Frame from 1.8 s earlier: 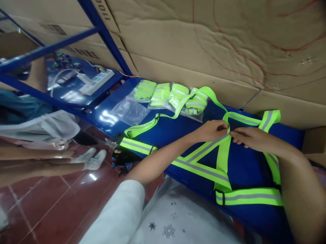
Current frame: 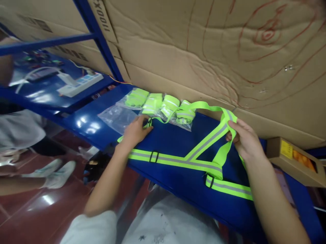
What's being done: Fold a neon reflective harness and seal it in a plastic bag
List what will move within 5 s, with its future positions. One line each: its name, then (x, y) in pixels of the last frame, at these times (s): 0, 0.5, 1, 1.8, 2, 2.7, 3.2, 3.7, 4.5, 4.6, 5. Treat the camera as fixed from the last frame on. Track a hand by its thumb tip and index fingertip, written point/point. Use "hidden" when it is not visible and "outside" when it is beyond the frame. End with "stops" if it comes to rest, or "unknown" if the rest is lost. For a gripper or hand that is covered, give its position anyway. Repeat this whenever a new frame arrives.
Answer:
neon reflective strap harness: (206, 146) (198, 150) (196, 161) (192, 163) (191, 160) (197, 158) (196, 159) (197, 153) (199, 152) (203, 151) (208, 145)
left hand: (152, 126)/(149, 118) (166, 142)/(160, 133) (179, 136)/(173, 121) (135, 184)/(139, 172) (151, 178)/(154, 172) (179, 140)/(172, 141) (177, 129)/(172, 114) (127, 168)/(144, 158) (179, 173)/(178, 159) (182, 165)/(180, 155) (165, 163)/(172, 155)
right hand: (227, 122)/(229, 123) (215, 124)/(216, 126) (226, 145)/(223, 135) (246, 200)/(246, 186) (245, 197)/(245, 183) (215, 160)/(204, 146) (202, 134)/(202, 134) (209, 124)/(208, 121) (214, 125)/(208, 123) (213, 136)/(201, 128) (191, 154)/(177, 147)

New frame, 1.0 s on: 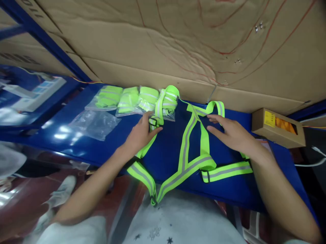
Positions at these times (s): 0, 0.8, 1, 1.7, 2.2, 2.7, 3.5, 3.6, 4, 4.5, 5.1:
neon reflective strap harness: (183, 149) (181, 152) (180, 150) (180, 148) (183, 148) (184, 142) (185, 140) (188, 139) (192, 132) (195, 137) (190, 137)
left hand: (161, 129)/(152, 114) (129, 185)/(130, 173) (144, 175)/(147, 169) (157, 134)/(153, 135) (154, 122)/(148, 107) (111, 173)/(129, 159) (168, 165)/(165, 152) (170, 157)/(167, 147) (150, 160)/(157, 150) (150, 188)/(163, 182) (156, 181)/(176, 173)
right hand: (208, 128)/(205, 118) (235, 174)/(233, 161) (234, 171)/(233, 160) (198, 145)/(185, 134) (186, 122)/(187, 121) (193, 109)/(192, 107) (197, 110)/(191, 108) (195, 122)/(182, 115) (177, 144)/(162, 141) (218, 150)/(201, 138) (245, 155)/(231, 145)

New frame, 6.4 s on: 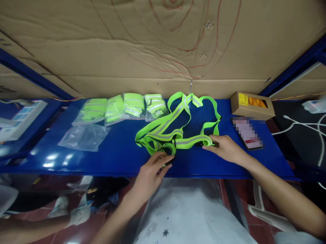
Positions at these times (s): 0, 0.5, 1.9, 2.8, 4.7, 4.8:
neon reflective strap harness: (177, 127) (177, 124) (179, 126) (177, 138) (142, 103) (143, 105)
left hand: (169, 164)/(174, 157) (181, 143)/(181, 140) (183, 143)/(182, 141) (189, 183)/(191, 180) unknown
right hand: (205, 146)/(206, 146) (200, 136)/(196, 138) (192, 144)/(191, 147) (194, 134)/(184, 130) (197, 156)/(161, 161) (186, 161)/(165, 161)

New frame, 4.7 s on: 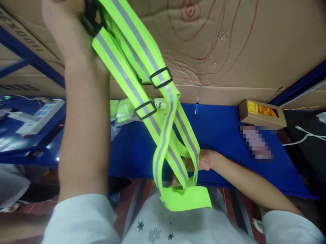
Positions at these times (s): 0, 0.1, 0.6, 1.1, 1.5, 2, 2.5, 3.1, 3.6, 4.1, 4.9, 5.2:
neon reflective strap harness: (155, 108) (155, 109) (160, 122) (166, 141) (182, 138) (183, 139) (188, 141) (193, 144) (196, 142) (196, 141) (198, 140) (202, 140)
right hand: (207, 163)/(169, 165) (195, 168)/(172, 166) (201, 131)/(204, 119) (204, 127)/(201, 122) (220, 104)/(213, 101) (214, 106)/(207, 104) (200, 116)/(197, 112) (191, 136)/(193, 130) (203, 113)/(198, 110) (212, 118)/(218, 108) (197, 120)/(193, 116) (208, 116)/(198, 115)

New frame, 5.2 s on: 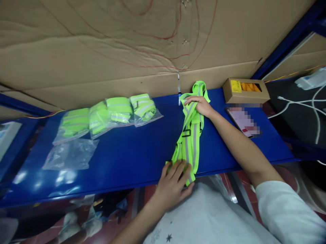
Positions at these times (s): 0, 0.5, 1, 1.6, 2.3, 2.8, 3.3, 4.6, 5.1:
left hand: (191, 181)/(192, 166) (188, 182)/(191, 171) (188, 184)/(190, 173) (190, 179)/(192, 169) (176, 180)/(182, 171) (172, 173)/(178, 161) (160, 142)/(165, 143) (154, 147)/(161, 138) (147, 149)/(157, 140)
right hand: (193, 105)/(183, 106) (188, 109)/(187, 108) (197, 96)/(199, 89) (198, 95)/(199, 92) (194, 186)/(188, 171) (201, 179)/(190, 173) (208, 178)/(196, 174) (199, 160)/(194, 156) (206, 167)/(200, 158)

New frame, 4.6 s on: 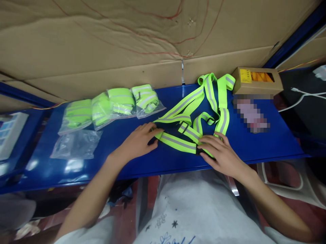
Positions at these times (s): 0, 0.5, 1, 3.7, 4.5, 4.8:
neon reflective strap harness: (196, 119) (195, 120) (194, 120) (163, 135) (164, 125) (168, 124)
left hand: (156, 140)/(164, 131) (149, 141)/(160, 132) (183, 161)/(186, 148) unknown
right hand: (202, 154)/(197, 150) (209, 161)/(203, 151) (205, 169)/(201, 156) (206, 154)/(191, 147) (185, 123)/(171, 107) (185, 127)/(177, 120)

